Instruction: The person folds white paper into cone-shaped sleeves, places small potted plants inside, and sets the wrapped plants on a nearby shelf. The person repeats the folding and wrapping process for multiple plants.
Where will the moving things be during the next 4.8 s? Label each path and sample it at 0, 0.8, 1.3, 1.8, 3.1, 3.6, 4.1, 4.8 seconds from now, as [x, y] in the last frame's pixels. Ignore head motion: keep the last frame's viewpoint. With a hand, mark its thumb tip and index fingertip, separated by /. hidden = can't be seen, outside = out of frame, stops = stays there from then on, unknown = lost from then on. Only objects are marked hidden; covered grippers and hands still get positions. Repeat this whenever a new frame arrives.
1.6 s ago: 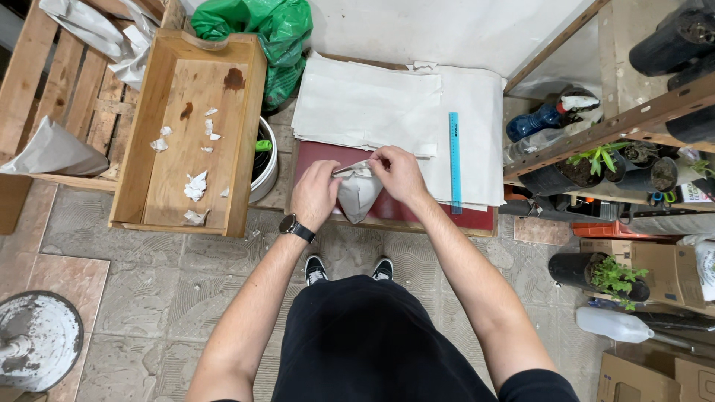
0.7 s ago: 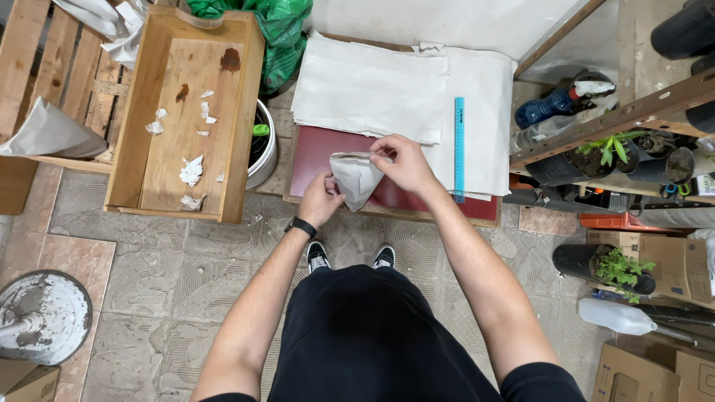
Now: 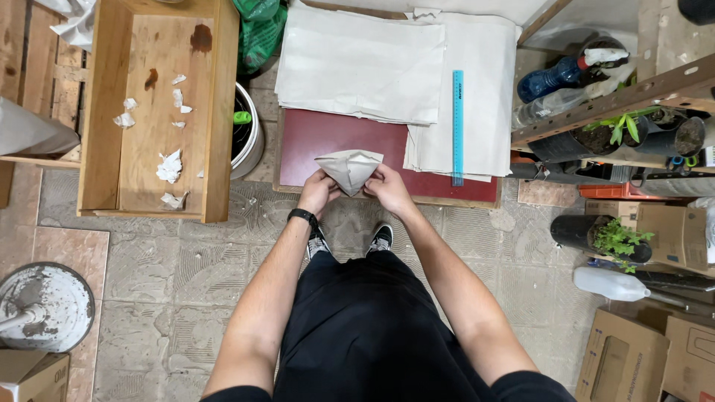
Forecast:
white paper wrapping sheet: [350, 171] [358, 156] [358, 154] [354, 146] [377, 28] [359, 25] [342, 30] [386, 61]
left hand: [338, 180]/[338, 166] [339, 161]/[339, 156] [337, 159]/[337, 155] [342, 181]/[334, 148] [381, 163]/[350, 94] [381, 168]/[347, 94] [365, 173]/[339, 109] [377, 184]/[348, 109]
right hand: [365, 183]/[364, 163] [378, 153]/[377, 148] [379, 150]/[380, 144] [368, 175]/[374, 146] [393, 162]/[414, 129] [413, 157]/[417, 147] [413, 165]/[413, 166] [428, 152]/[422, 154]

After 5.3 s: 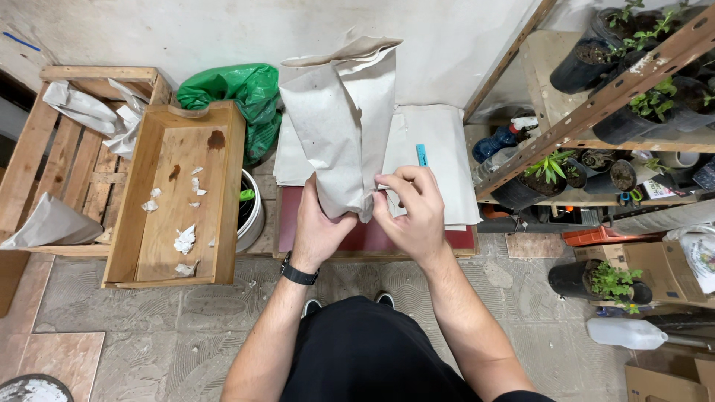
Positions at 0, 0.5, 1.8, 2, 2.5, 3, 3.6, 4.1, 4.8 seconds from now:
white paper wrapping sheet: [338, 128] [338, 130] [318, 125] [313, 123] [318, 124] [321, 128] [311, 127] [356, 125] [396, 147]
left hand: [358, 214]/[326, 166] [357, 213]/[325, 167] [347, 210]/[312, 170] [346, 209]/[310, 169] [345, 209]/[309, 170] [343, 210]/[308, 170] [342, 213]/[318, 175] [342, 221]/[333, 178] [341, 203]/[331, 179]
right hand: [380, 187]/[379, 176] [375, 195]/[376, 197] [361, 202]/[361, 202] [361, 201]/[361, 195] [366, 200]/[357, 184] [365, 210]/[359, 194] [375, 202]/[368, 173] [369, 205]/[374, 168] [346, 215]/[372, 172]

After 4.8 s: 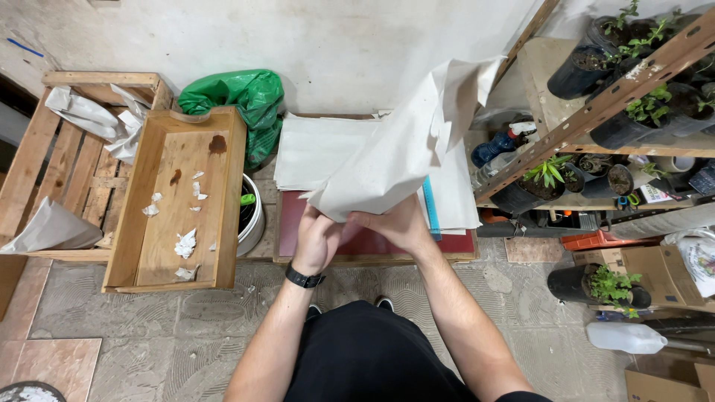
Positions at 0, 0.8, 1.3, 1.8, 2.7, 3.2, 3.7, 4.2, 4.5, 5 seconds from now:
white paper wrapping sheet: [397, 151] [396, 180] [391, 167] [351, 131] [368, 168] [350, 170] [371, 159] [373, 163] [371, 160] [342, 153]
small plant in black pot: hidden hidden [380, 207] [403, 188] [522, 156] [553, 92] [574, 87] [577, 100] stops
left hand: [342, 206]/[332, 182] [342, 199]/[349, 185] [352, 203]/[348, 185] [305, 187]/[302, 165] [306, 203]/[310, 182] [287, 200]/[292, 178] [308, 179]/[314, 162] [308, 179]/[317, 161] [307, 180]/[319, 167] [278, 180]/[285, 162]
right hand: [347, 218]/[373, 175] [366, 233]/[368, 193] [349, 224]/[376, 178] [376, 210]/[395, 177] [486, 161]/[536, 151] [521, 90]/[578, 98] [548, 84]/[603, 97] [553, 106]/[588, 122] [519, 94]/[563, 120] [527, 88]/[569, 113]

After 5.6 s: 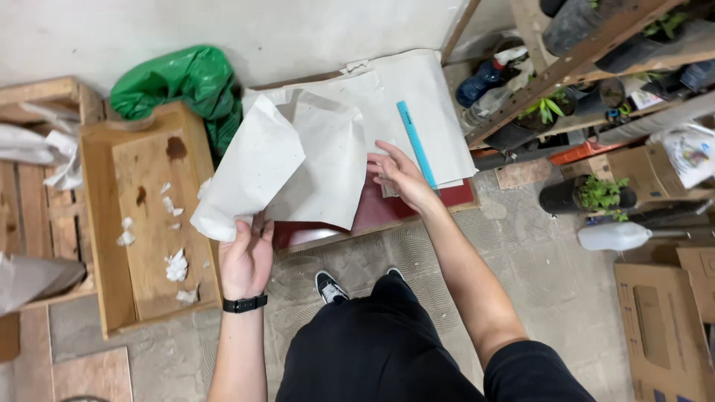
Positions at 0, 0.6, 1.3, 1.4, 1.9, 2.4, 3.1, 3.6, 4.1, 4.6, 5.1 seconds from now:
white paper wrapping sheet: [288, 162] [328, 210] [387, 315] [392, 330] outside outside outside outside outside [468, 354] [455, 309]
left hand: [238, 218]/[234, 198] [302, 306]/[299, 289] [397, 315]/[370, 295] [400, 344]/[386, 323] outside outside outside [325, 358]/[315, 350] [323, 354]/[307, 337] [350, 374]/[319, 332] [341, 334]/[339, 334]
right hand: [383, 158]/[380, 141] [386, 198]/[388, 169] [408, 313]/[401, 306] [414, 315]/[404, 315] outside outside outside outside/[488, 392] [491, 399]/[490, 387] [540, 333]/[535, 333] [584, 291]/[572, 292]

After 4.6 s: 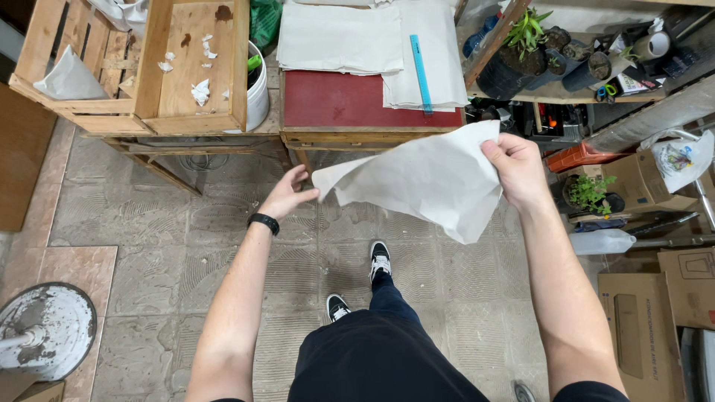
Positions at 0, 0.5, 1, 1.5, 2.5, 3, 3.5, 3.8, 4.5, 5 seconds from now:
white paper wrapping sheet: [425, 179] [421, 151] [426, 141] [454, 173] [358, 224] [344, 210] [366, 171] [399, 137] [360, 77] [342, 47]
left hand: [321, 194]/[302, 166] [321, 163]/[319, 165] [366, 185]/[345, 172] [368, 193]/[369, 172] [348, 191]/[348, 188] [358, 180]/[351, 179] [357, 128]/[349, 125] [346, 132]/[335, 131] [323, 84]/[304, 75] [298, 40]/[278, 30]
right hand: [484, 140]/[480, 145] [531, 141]/[523, 148] [509, 148]/[500, 152] [508, 160]/[498, 165] [366, 194]/[365, 189] [367, 180]/[369, 177] [408, 160]/[417, 151] [448, 109]/[444, 100] [417, 72]/[418, 70] [404, 66]/[409, 66]

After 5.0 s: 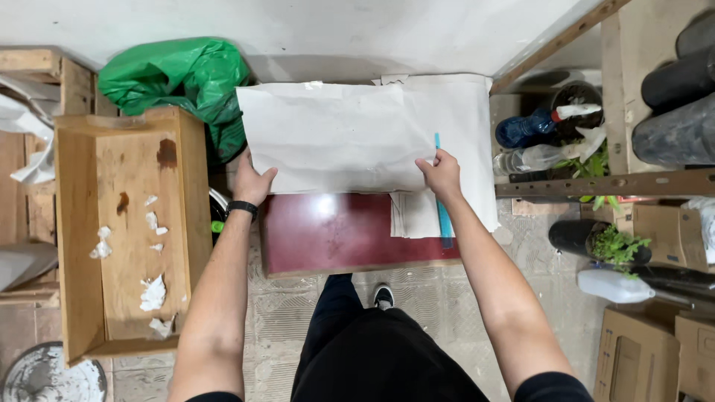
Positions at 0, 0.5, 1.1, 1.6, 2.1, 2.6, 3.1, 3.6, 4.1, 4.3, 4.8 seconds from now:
small scrap of tape with torn paper: hidden hidden hidden hidden [375, 181] [375, 175] [383, 174] [381, 169] [398, 236] [403, 278] [387, 352]
left hand: [278, 165]/[250, 145] [316, 162]/[308, 136] [335, 169]/[328, 140] [359, 175]/[371, 161] [371, 182]/[376, 156] [372, 186]/[376, 153] [370, 178]/[378, 154] [367, 172]/[368, 150] [385, 236]/[391, 239] [394, 280]/[398, 270] [384, 349]/[385, 344]
right hand: [420, 163]/[426, 160] [400, 157]/[420, 143] [378, 151]/[374, 131] [380, 154]/[381, 152] [374, 182]/[374, 176] [372, 179]/[374, 177] [380, 172]/[382, 170] [381, 165]/[382, 163] [402, 231]/[407, 226] [409, 282]/[406, 267] [390, 358]/[386, 352]

